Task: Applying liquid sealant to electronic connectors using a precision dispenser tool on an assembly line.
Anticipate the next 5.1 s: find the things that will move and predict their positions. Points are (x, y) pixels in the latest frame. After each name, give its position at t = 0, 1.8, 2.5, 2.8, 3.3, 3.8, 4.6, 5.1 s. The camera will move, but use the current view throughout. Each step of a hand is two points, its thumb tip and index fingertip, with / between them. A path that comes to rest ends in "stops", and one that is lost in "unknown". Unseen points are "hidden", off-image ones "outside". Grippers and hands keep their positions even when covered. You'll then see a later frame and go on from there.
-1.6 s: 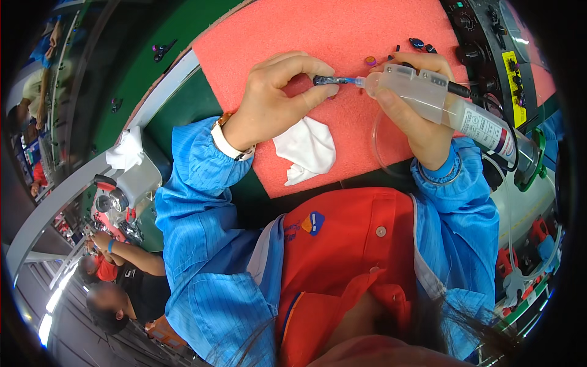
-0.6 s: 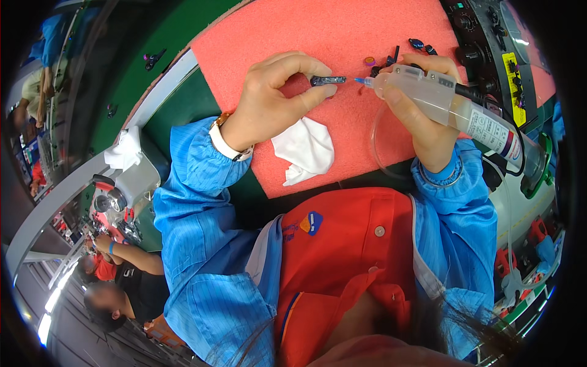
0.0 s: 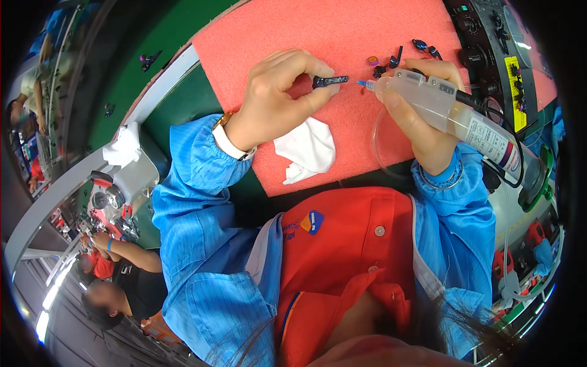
translucent sealant dispenser syringe: (445, 110) (443, 100) (448, 100) (448, 100) (455, 95) (458, 91) (441, 96) (441, 97)
dark earbud assembly: (327, 82) hidden (334, 84) (334, 85) (197, 11) (146, 33) stops
dark earbud assembly: hidden hidden hidden hidden outside outside (324, 81) (324, 81)
right hand: (387, 97)/(402, 65) (379, 93)/(383, 74) (390, 93)/(398, 68) (394, 93)/(399, 67) (401, 84)/(412, 54) (407, 76)/(412, 47) (380, 90)/(386, 69) (378, 91)/(381, 73)

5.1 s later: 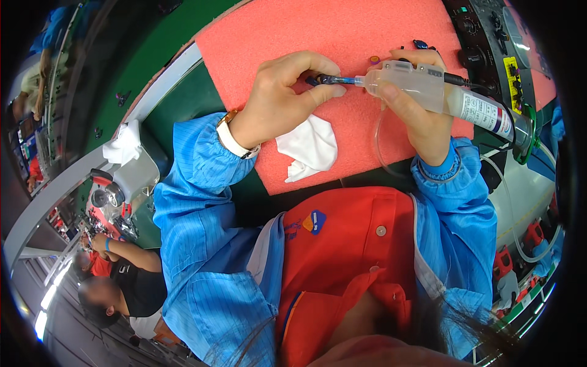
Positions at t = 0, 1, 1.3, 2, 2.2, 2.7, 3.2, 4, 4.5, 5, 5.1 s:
translucent sealant dispenser syringe: (440, 95) (450, 105) (448, 105) (446, 112) (444, 112) (451, 101) (439, 94) (445, 95) (451, 96) (454, 98) (458, 95)
dark earbud assembly: (326, 80) (328, 80) (328, 80) (326, 79) (325, 79) (326, 79) (322, 79) (325, 81) (328, 81) (316, 67) (265, 23)
right hand: (379, 90)/(381, 72) (388, 93)/(405, 63) (387, 93)/(402, 64) (385, 95)/(404, 67) (385, 94)/(397, 64) (387, 91)/(402, 62) (381, 90)/(391, 57) (383, 91)/(390, 68) (397, 87)/(403, 59) (399, 85)/(409, 52) (403, 81)/(412, 50)

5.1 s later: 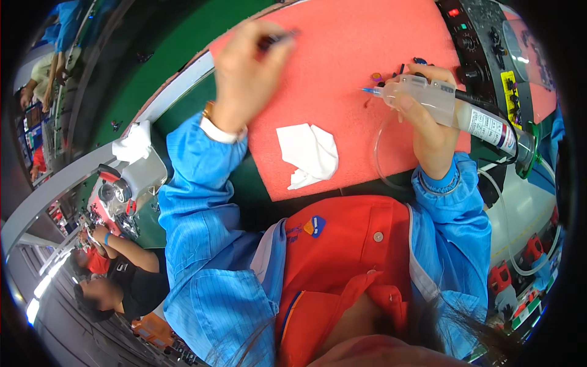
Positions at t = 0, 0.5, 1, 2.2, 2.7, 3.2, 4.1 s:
translucent sealant dispenser syringe: (451, 110) (446, 102) (448, 119) (435, 117) (440, 117) (443, 115) (435, 137)
dark earbud assembly: (275, 39) (153, 64) stops
left hand: (288, 42)/(280, 34) outside (327, 101)/(330, 82) (333, 110)/(336, 91) (332, 110)/(336, 89) unknown
right hand: (400, 97)/(410, 68) (396, 89)/(408, 63) (392, 112)/(404, 78) (376, 110)/(389, 75) (379, 107)/(388, 86) (387, 105)/(395, 82) (378, 115)/(402, 83)

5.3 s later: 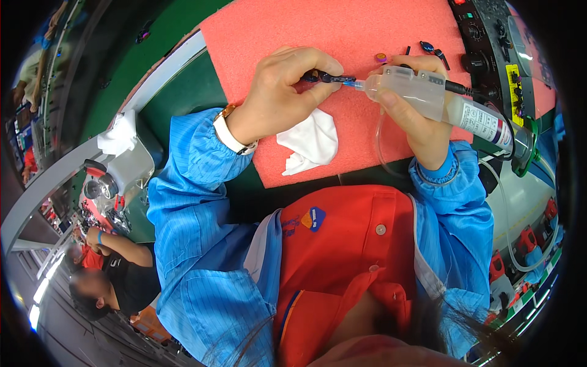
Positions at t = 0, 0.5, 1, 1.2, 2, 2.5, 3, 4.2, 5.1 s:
translucent sealant dispenser syringe: (442, 105) (441, 103) (444, 103) (442, 103) (451, 103) (461, 109) (428, 103) (442, 100) (427, 111)
white wiping cloth: (310, 141) (310, 141) (310, 141) (310, 141) (310, 141) (310, 141) (310, 141) (312, 142) (97, 170)
dark earbud assembly: (324, 77) (323, 79) (322, 79) (323, 79) (323, 81) (324, 81) (346, 84) (365, 77) (343, 96)
left hand: (335, 86)/(336, 72) (335, 88)/(336, 74) (335, 88)/(336, 75) (335, 88)/(336, 75) (332, 90)/(332, 77) (326, 90)/(331, 73) (345, 97)/(344, 55) (304, 136)/(302, 117) (90, 172)/(83, 170)
right hand: (381, 94)/(394, 60) (381, 93)/(397, 60) (383, 95)/(398, 60) (383, 94)/(397, 59) (393, 93)/(402, 65) (400, 102)/(412, 57) (374, 87)/(388, 37) (388, 74)/(408, 35) (368, 88)/(387, 45)

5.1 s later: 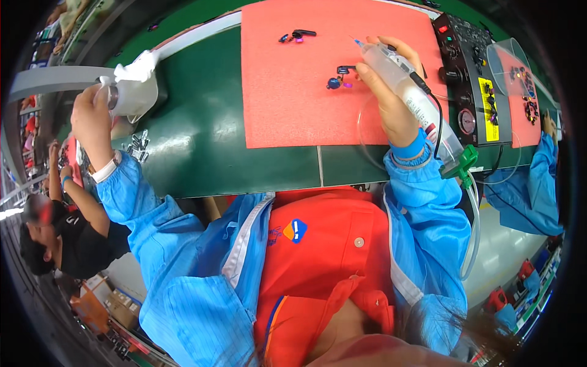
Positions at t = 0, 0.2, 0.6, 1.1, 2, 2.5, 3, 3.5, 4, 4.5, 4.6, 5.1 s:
translucent sealant dispenser syringe: (409, 94) (410, 94) (405, 97) (400, 103) (412, 93) (407, 97) (414, 89) (411, 93) (410, 92) (410, 93) (411, 92) (407, 100)
white wiping cloth: (104, 90) (103, 94) (227, 55) (339, 74) (286, 75) (334, 76) (305, 80) (321, 120) (321, 120) (321, 120) (321, 120) (338, 89)
dark earbud assembly: (342, 73) (343, 78) (341, 81) (341, 97) (349, 87) (344, 100) (349, 89) (349, 91) (350, 91) (349, 92) (350, 93) (352, 104)
left hand: (97, 89)/(91, 86) (101, 95)/(98, 93) (211, 55)/(217, 46) (348, 76)/(347, 67) (295, 65)/(298, 59) (349, 75)/(348, 71) (320, 75)/(322, 68) (332, 99)/(329, 79) (350, 95)/(341, 87) (348, 103)/(340, 88) (334, 95)/(324, 85) (339, 84)/(340, 81)
right hand: (362, 69)/(381, 41) (364, 70)/(383, 42) (361, 72)/(380, 48) (360, 77)/(377, 47) (366, 72)/(387, 45) (362, 77)/(381, 49) (362, 73)/(382, 44) (362, 78)/(384, 47) (362, 78)/(381, 48) (361, 78)/(381, 48) (362, 77)/(382, 46) (359, 83)/(375, 51)

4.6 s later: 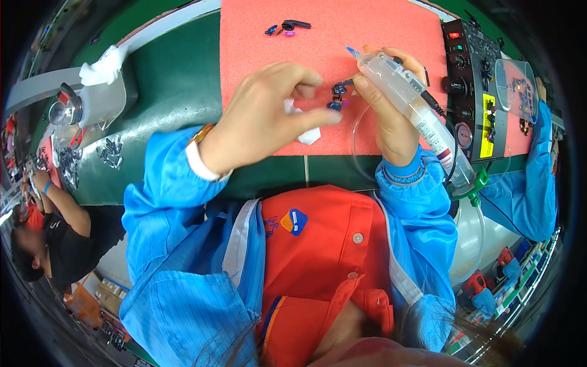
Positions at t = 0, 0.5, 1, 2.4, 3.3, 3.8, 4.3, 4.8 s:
translucent sealant dispenser syringe: (411, 106) (405, 115) (410, 111) (417, 98) (425, 105) (439, 103) (442, 108) (443, 107)
white wiping cloth: (305, 131) (330, 97) (326, 104) (304, 115) stops
dark earbud assembly: (339, 91) (341, 103) (343, 115) (349, 86) (232, 12) outside stops
dark earbud assembly: hidden hidden hidden hidden outside (301, 2) (344, 9) (344, 9)
left hand: (324, 101)/(313, 88) (331, 90)/(332, 84) (332, 96)/(336, 91) (339, 103)/(333, 83) outside (304, 17)/(305, 1) (320, 25)/outside (229, 30)/(307, 23)
right hand: (359, 83)/(385, 49) (354, 89)/(377, 55) (352, 90)/(374, 56) (364, 74)/(390, 47) (382, 73)/(399, 49) (402, 77)/(414, 54) (406, 78)/(417, 57) (410, 75)/(419, 58)

